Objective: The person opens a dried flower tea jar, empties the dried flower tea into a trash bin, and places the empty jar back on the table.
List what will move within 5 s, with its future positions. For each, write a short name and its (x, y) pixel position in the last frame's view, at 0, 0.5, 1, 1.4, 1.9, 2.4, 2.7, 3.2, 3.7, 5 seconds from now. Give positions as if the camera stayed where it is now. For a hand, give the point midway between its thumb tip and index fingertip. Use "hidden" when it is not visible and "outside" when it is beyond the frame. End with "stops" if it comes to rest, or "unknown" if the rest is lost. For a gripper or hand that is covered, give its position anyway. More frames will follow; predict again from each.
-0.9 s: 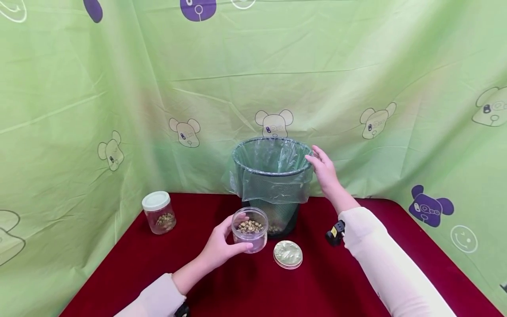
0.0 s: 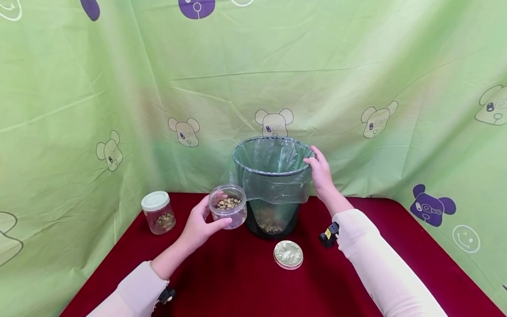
short clear plastic jar: (228, 206) (219, 185) (220, 160) (227, 144) (236, 138) (244, 136) (250, 137) (254, 139) (257, 141) (258, 143)
left hand: (231, 207) (222, 186) (224, 159) (232, 142) (242, 135) (248, 135) (253, 136) (257, 139) (260, 141) (260, 135)

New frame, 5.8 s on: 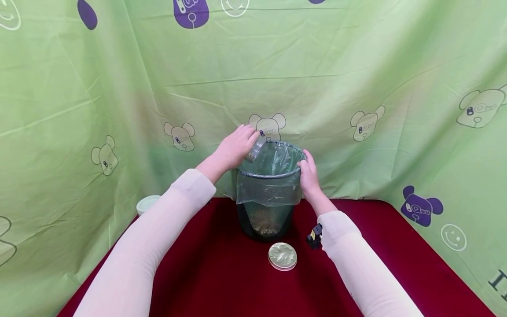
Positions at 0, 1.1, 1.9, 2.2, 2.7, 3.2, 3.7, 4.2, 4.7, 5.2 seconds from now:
short clear plastic jar: (253, 146) (256, 145) (260, 144) (261, 143) stops
left hand: (254, 137) (262, 138) (271, 139) (272, 141) (276, 142) (279, 144) (281, 147) (282, 147) (281, 148) (278, 147)

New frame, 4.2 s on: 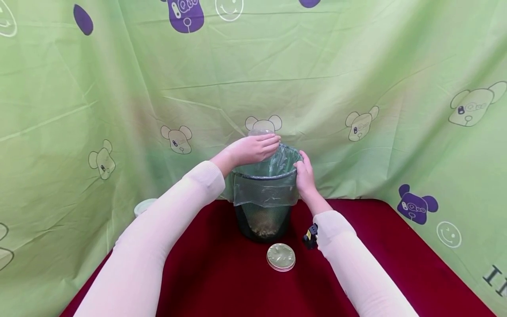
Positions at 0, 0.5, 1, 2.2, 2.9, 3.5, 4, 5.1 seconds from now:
short clear plastic jar: (261, 143) (261, 144) (260, 143) (257, 142) (249, 134) (237, 134) (227, 138) (214, 166)
left hand: (278, 149) (277, 149) (273, 148) (260, 144) (253, 133) (241, 133) (231, 137) (214, 167)

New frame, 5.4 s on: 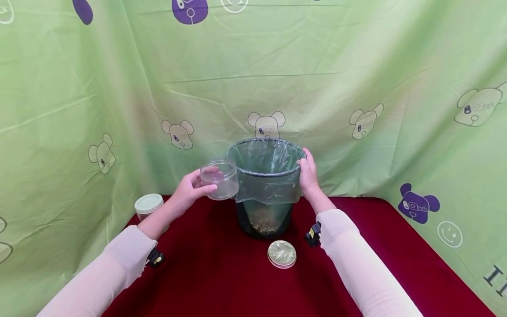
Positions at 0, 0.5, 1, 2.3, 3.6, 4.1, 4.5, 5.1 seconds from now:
short clear plastic jar: (219, 180) (227, 198) (235, 217) (249, 240) (247, 245) stops
left hand: (221, 179) (229, 198) (238, 217) (252, 241) (249, 247) (248, 247) (241, 229) (214, 211)

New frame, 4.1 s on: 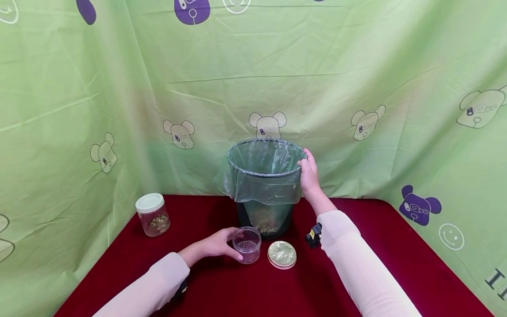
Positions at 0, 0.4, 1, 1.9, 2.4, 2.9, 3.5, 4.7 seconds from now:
left hand: (249, 247) (241, 229) (215, 211) (153, 194) (144, 208) (155, 211) stops

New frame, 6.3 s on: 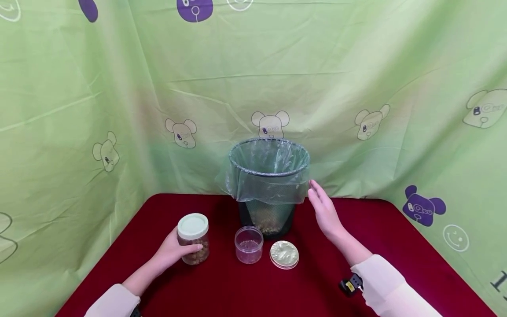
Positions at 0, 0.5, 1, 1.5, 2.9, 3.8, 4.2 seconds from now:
tall jar with pale green lid: (193, 240) (210, 250) (227, 261) (239, 268) (266, 270) (270, 269) (271, 268)
left hand: (199, 235) (217, 244) (234, 257) (247, 263) (277, 266) stops
right hand: (316, 186) (311, 202) (295, 217) (282, 230) (271, 256) stops

